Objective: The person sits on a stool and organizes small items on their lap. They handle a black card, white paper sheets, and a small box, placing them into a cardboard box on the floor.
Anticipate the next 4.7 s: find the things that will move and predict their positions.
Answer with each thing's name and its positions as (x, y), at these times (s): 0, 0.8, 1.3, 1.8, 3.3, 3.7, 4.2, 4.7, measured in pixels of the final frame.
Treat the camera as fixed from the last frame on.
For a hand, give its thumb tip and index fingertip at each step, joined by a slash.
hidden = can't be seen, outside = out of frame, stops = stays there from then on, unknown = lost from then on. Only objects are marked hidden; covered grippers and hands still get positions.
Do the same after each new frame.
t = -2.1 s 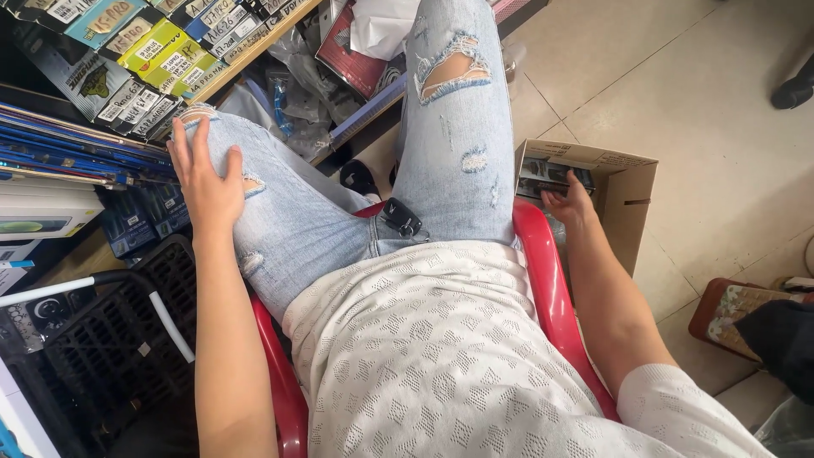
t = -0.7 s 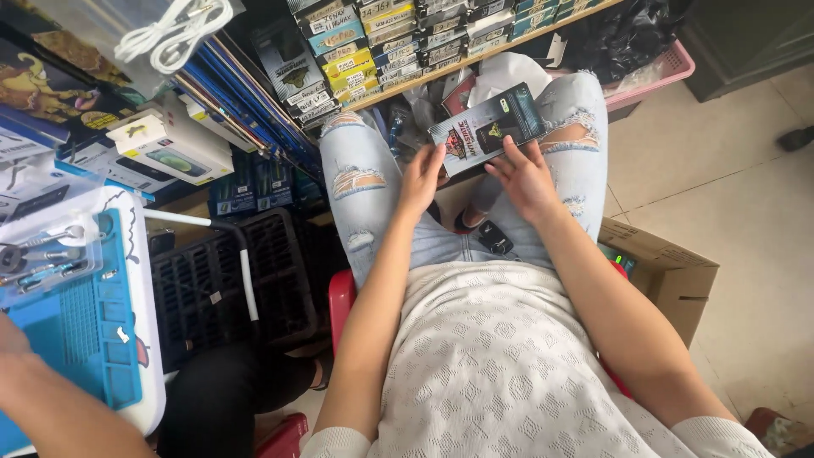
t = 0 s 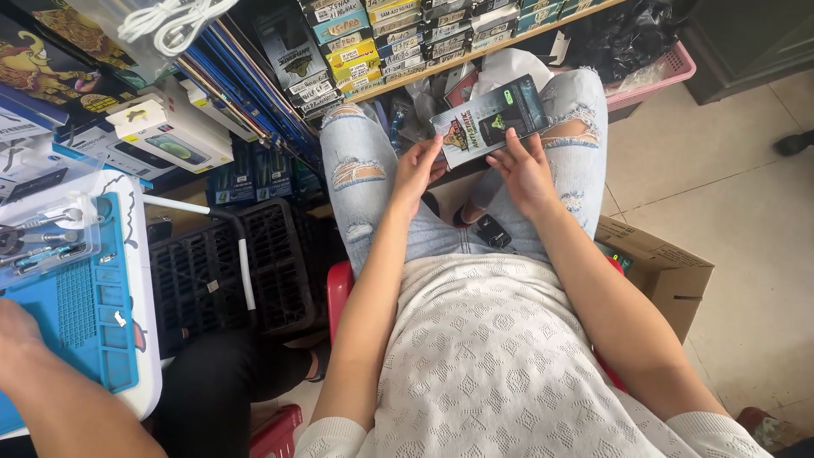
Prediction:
small grey and black printed box: (490, 122) (491, 122) (491, 124) (497, 119) (500, 147) (600, 126) (689, 210) (631, 310)
stack of white paper sleeves: hidden hidden hidden hidden hidden (494, 158) (472, 158) (474, 159)
left hand: (445, 137)/(444, 145) (441, 146)/(440, 144) (436, 142)/(430, 134) (436, 145)/(441, 145) (459, 152)/(480, 177) (473, 154)/(469, 163) (455, 155)/(451, 152) (460, 150)/(450, 156)
right hand: (511, 135)/(517, 123) (512, 133)/(516, 125) (512, 134)/(518, 125) (516, 131)/(537, 112) (485, 146)/(514, 107) (645, 106)/(624, 88) (718, 199)/(705, 195) (630, 302)/(623, 302)

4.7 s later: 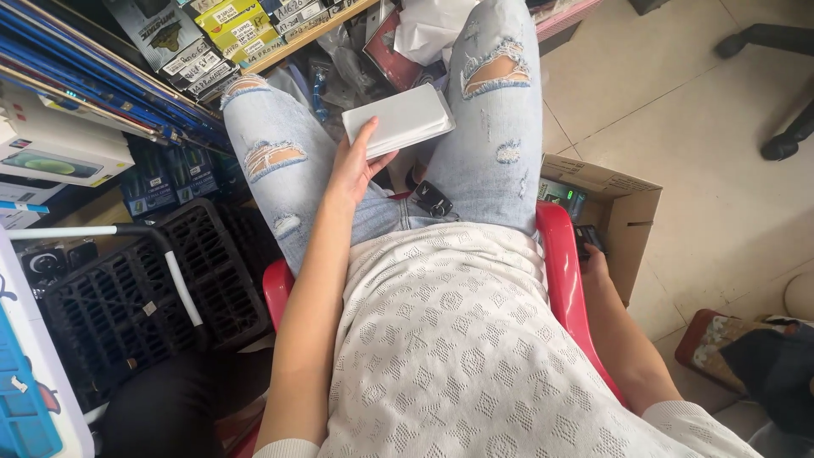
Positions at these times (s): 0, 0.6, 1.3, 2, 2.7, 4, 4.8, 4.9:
stack of white paper sleeves: (398, 121) (396, 120) (396, 119) (386, 119) (378, 118) (396, 134) (407, 152) (407, 155)
open brown cardboard box: (600, 229) (600, 229) (585, 211) stops
left hand: (378, 114)/(373, 120) (377, 113)/(371, 119) (377, 115)/(370, 119) (363, 111)/(356, 112) (360, 104)/(382, 107) (369, 107)/(367, 92) (413, 149)/(413, 155) (415, 151)/(414, 158)
right hand: (586, 235)/(580, 236) (645, 245)/(663, 238) (632, 198)/(638, 190) (401, 151)/(391, 97) (376, 120)/(379, 123) (418, 88)/(420, 58) (436, 77)/(421, 90) (432, 83)/(421, 97)

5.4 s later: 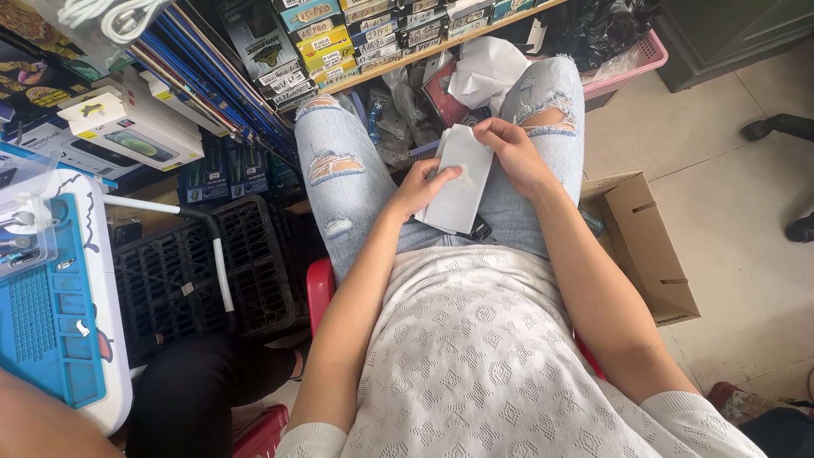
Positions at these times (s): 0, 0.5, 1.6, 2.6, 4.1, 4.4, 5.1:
stack of white paper sleeves: (457, 178) (459, 178) (451, 174) (444, 168) (446, 171) (446, 173) (437, 159)
black card with gold logo: hidden (485, 124) (502, 117) (474, 109) (481, 119) (483, 122) (458, 99)
left hand: (468, 175)/(465, 183) (470, 175)/(469, 179) (452, 158)/(456, 171) (449, 148)/(449, 163) (454, 155)/(453, 167) (451, 157)/(453, 170) (435, 142)/(441, 151)
right hand: (474, 133)/(468, 138) (501, 106)/(494, 108) (538, 90)/(528, 87) (460, 132)/(444, 115) (487, 109)/(470, 93) (499, 103)/(513, 67) (467, 133)/(450, 124)

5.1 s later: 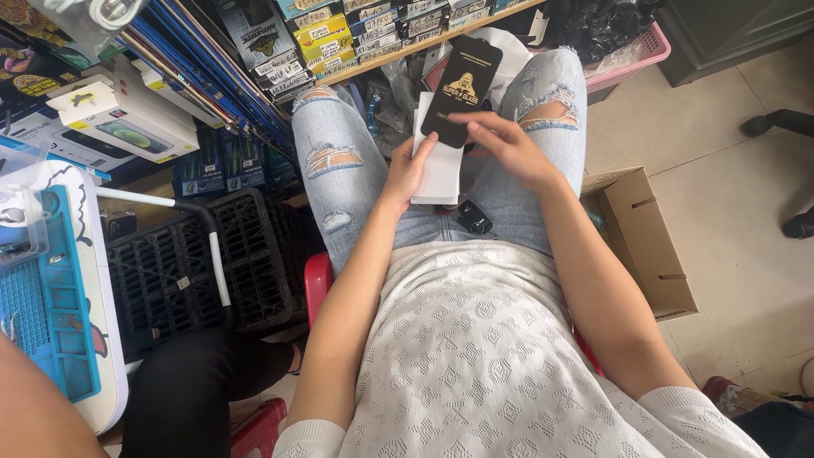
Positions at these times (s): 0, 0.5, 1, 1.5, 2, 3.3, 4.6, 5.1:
stack of white paper sleeves: (439, 153) (443, 159) (442, 157) (445, 162) (444, 163) (450, 167) (446, 164) (433, 157)
black card with gold logo: (460, 90) (472, 103) (471, 100) (479, 111) (478, 107) (484, 115) (477, 105) (456, 88)
left hand: (436, 135)/(443, 144) (447, 139)/(448, 154) (445, 139)/(448, 150) (447, 146)/(447, 158) (448, 146)/(451, 154) (452, 148)/(460, 156) (455, 139)/(452, 157) (433, 133)/(436, 146)
right hand: (470, 126)/(452, 116) (480, 111)/(480, 78) (473, 117)/(458, 99) (473, 121)/(470, 86) (460, 136)/(442, 127) (493, 103)/(509, 62) (473, 119)/(464, 89) (461, 144)/(445, 141)

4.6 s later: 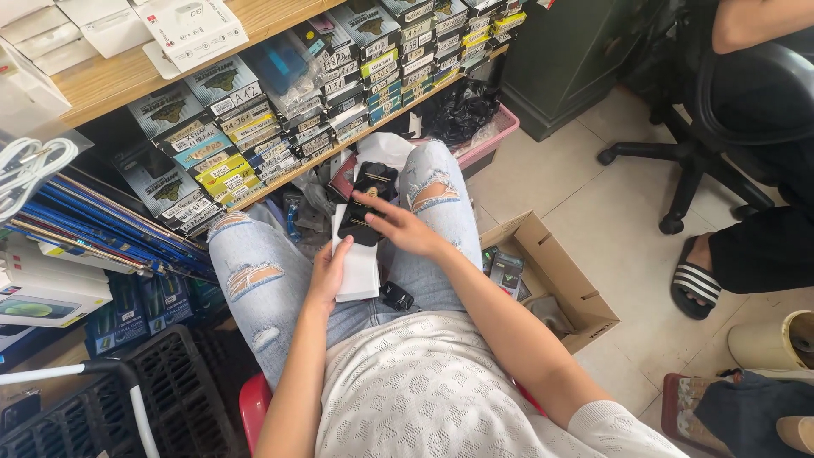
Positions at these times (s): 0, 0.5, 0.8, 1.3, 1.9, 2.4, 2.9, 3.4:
black card with gold logo: (368, 202) (347, 192) (356, 195) (377, 205) (374, 206) (368, 200) (375, 200) (372, 207)
left hand: (357, 233)/(360, 248) (340, 231)/(347, 240) (347, 230)/(354, 242) (361, 237)/(365, 251) (361, 236)/(365, 249) (358, 234)/(363, 248) (360, 233)/(369, 242) (346, 234)/(345, 255)
right hand: (366, 215)/(353, 192) (360, 238)/(347, 237) (365, 215)/(353, 210) (373, 204)/(368, 173) (367, 210)/(356, 195) (384, 196)/(397, 168) (377, 204)/(377, 185) (378, 206)/(376, 197)

